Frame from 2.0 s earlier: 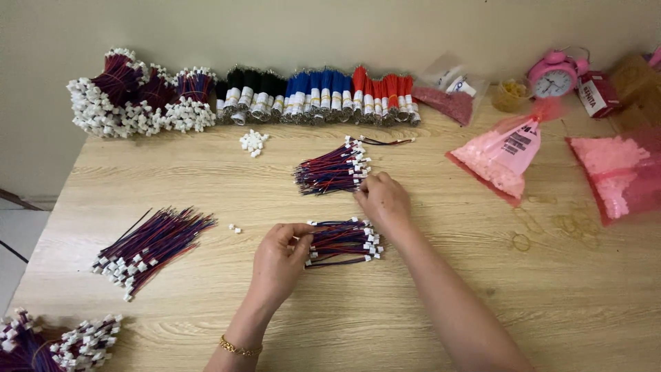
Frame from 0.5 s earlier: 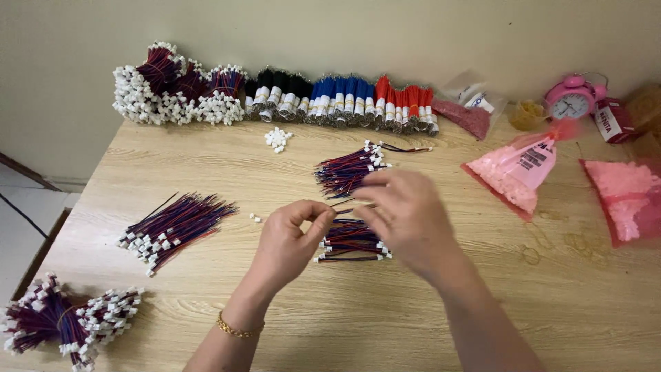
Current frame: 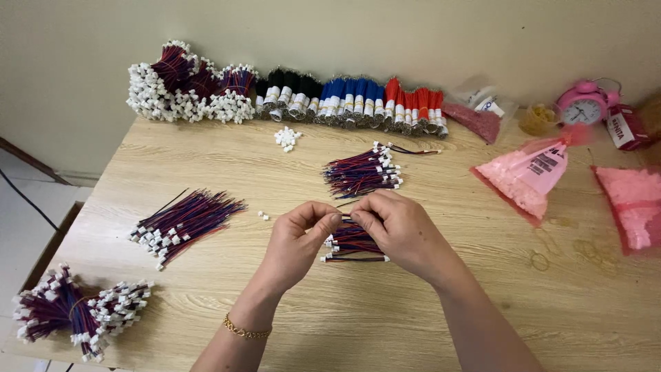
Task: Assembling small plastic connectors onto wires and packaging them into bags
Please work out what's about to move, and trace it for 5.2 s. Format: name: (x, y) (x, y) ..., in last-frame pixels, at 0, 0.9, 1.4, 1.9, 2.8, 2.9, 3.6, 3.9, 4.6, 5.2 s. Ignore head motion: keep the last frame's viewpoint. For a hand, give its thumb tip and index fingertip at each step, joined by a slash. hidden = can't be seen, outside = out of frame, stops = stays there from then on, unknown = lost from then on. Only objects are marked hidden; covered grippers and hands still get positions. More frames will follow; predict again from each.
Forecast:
small white connector: (265, 218) hidden hidden (334, 219) (337, 221) (337, 221) (336, 217) stops
left hand: (337, 216)/(341, 215) (269, 220)/(266, 207) (272, 222)/(268, 218) (326, 211)/(336, 211) (329, 213)/(337, 213) (330, 214)/(337, 214) (331, 209)/(338, 211) (335, 210)/(342, 211) (323, 207)/(333, 209) (327, 208)/(337, 210)
right hand: (355, 214)/(354, 219) (352, 216)/(352, 216) (348, 224)/(348, 224) (348, 228)/(349, 231) (348, 226)/(352, 233) (348, 225)/(354, 230) (347, 224)/(346, 226) (346, 223)/(347, 227) (340, 226)/(336, 225) (351, 217)/(353, 223)

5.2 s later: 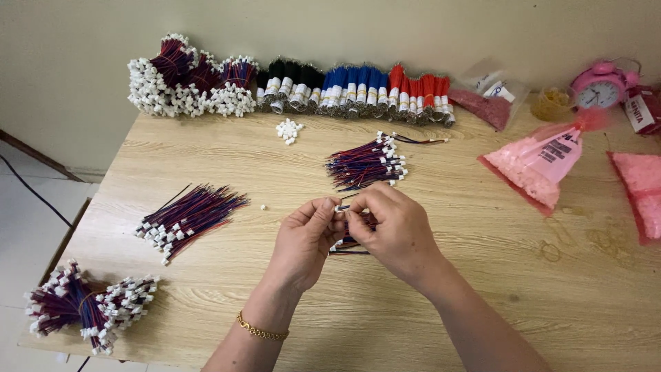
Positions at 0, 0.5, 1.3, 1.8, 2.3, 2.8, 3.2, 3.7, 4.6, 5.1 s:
red and blue wire set: (347, 209) (349, 208) (361, 208) (361, 213) (361, 213) (361, 213) hidden hidden hidden hidden
red and blue wire set: hidden hidden (365, 160) (364, 154) (369, 196) (361, 199) (346, 211) stops
left hand: (328, 201)/(339, 203) (338, 205)/(345, 205) (331, 213)/(334, 208) (345, 179)/(338, 153) (355, 202)/(362, 203) (337, 208)/(339, 211) (338, 206)/(344, 208) (337, 208)/(340, 204) (336, 202)/(340, 205) (337, 206)/(345, 207)
right hand: (351, 210)/(353, 217) (350, 206)/(355, 215) (381, 161)/(381, 151) (386, 156)/(384, 151) (385, 205)/(380, 195) (380, 200)/(375, 190) (355, 209)/(346, 212) (360, 212)/(356, 213) (352, 208)/(347, 207) (354, 210)/(353, 212)

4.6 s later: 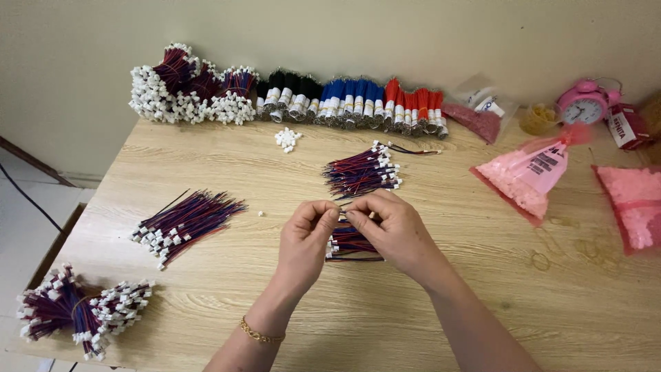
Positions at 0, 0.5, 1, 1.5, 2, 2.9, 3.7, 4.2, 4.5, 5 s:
small white connector: (260, 214) (260, 214) (260, 214) (287, 215) (323, 216) (338, 219) (342, 219) (339, 210) (342, 212) (344, 214)
left hand: (335, 207)/(338, 210) (335, 211)/(343, 213) (339, 213)/(339, 213) (262, 215)/(255, 210) (320, 211)/(320, 199) (330, 215)/(336, 210) (338, 218)/(342, 214) (332, 208)/(339, 204) (333, 209)/(341, 205) (336, 212)/(342, 207)
right hand: (350, 213)/(345, 212) (352, 215)/(351, 217) (349, 220)/(349, 218) (351, 223)/(352, 223) (347, 224)/(350, 228) (351, 222)/(356, 229) (349, 221)/(352, 225) (351, 221)/(350, 220) (357, 215)/(362, 222) (359, 212)/(365, 221)

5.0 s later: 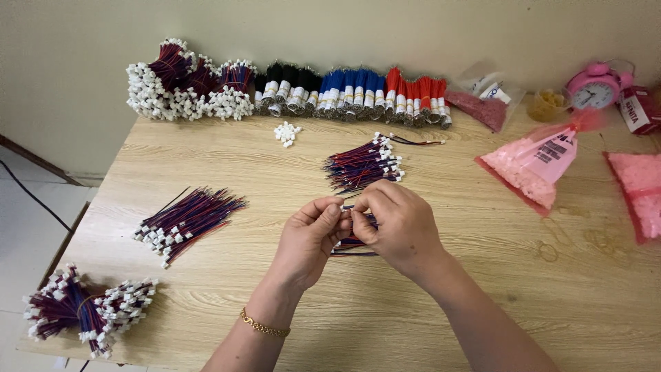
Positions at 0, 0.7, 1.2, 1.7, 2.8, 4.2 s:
red and blue wire set: hidden (364, 188) (364, 189) (362, 193) (354, 198) (363, 193)
left hand: (334, 206)/(341, 201) (328, 217)/(331, 212) (334, 213)/(337, 206) (338, 207)/(342, 198) (325, 205)/(326, 206) (337, 199)/(336, 180)
right hand: (357, 206)/(363, 215) (365, 217)/(369, 210) (391, 189)/(391, 182) (386, 194)/(384, 185) (387, 189)/(389, 171) (546, 168)/(548, 168)

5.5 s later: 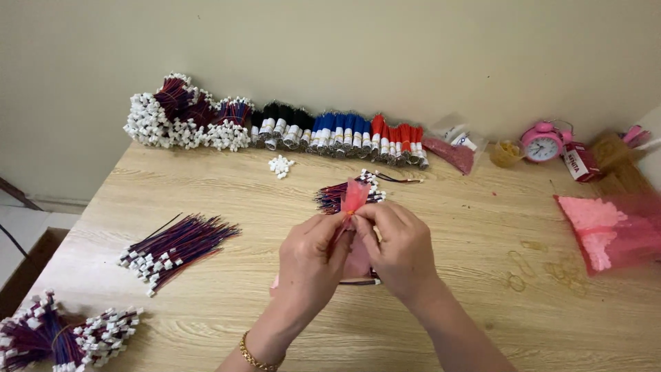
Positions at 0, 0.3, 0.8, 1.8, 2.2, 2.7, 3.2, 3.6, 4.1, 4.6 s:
pink plastic bag of connectors: (349, 248) (342, 254) (360, 254) (360, 265) (347, 260) (337, 262) (332, 233) (346, 215) (316, 211) (326, 195)
yellow rubber band: (349, 213) (349, 231) (346, 231) (344, 220) (353, 223) (395, 207) (493, 229) hidden hidden hidden
left hand: (349, 232)/(355, 219) (330, 237)/(342, 221) (339, 238)/(358, 233) (356, 234)/(357, 220) (341, 222)/(346, 211) (313, 216)/(319, 211) (317, 211)/(310, 202) (320, 185)/(313, 186) (283, 185)/(284, 176) (266, 187)/(252, 178)
right hand: (355, 217)/(355, 218) (373, 236)/(375, 245) (370, 207)/(375, 219) (358, 221)/(361, 213) (374, 234)/(382, 242) (401, 206)/(406, 215) (502, 227)/(500, 227) (493, 224)/(498, 217) (359, 214)/(326, 203) (364, 194)/(353, 185)

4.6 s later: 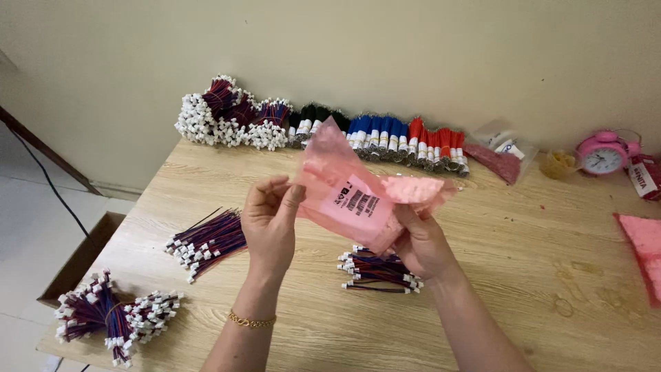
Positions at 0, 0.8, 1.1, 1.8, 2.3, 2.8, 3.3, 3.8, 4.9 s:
pink plastic bag of connectors: (359, 198) (360, 204) (349, 203) (356, 209) (356, 210) (362, 210) (368, 208) (390, 198) (447, 239)
left hand: (301, 187)/(289, 178) (312, 209)/(311, 197) (316, 179)/(315, 186) (282, 190)/(312, 196) (285, 196)/(310, 200) (287, 198)/(310, 201) (284, 196)/(311, 199) (299, 188)/(319, 184) (427, 202)/(432, 185)
right hand: (398, 199)/(387, 189) (401, 195)/(400, 177) (381, 198)/(384, 181) (389, 201)/(392, 187) (389, 204)/(393, 189) (395, 205)/(400, 187) (402, 205)/(407, 188) (428, 199)/(431, 188) (460, 217)/(461, 209)

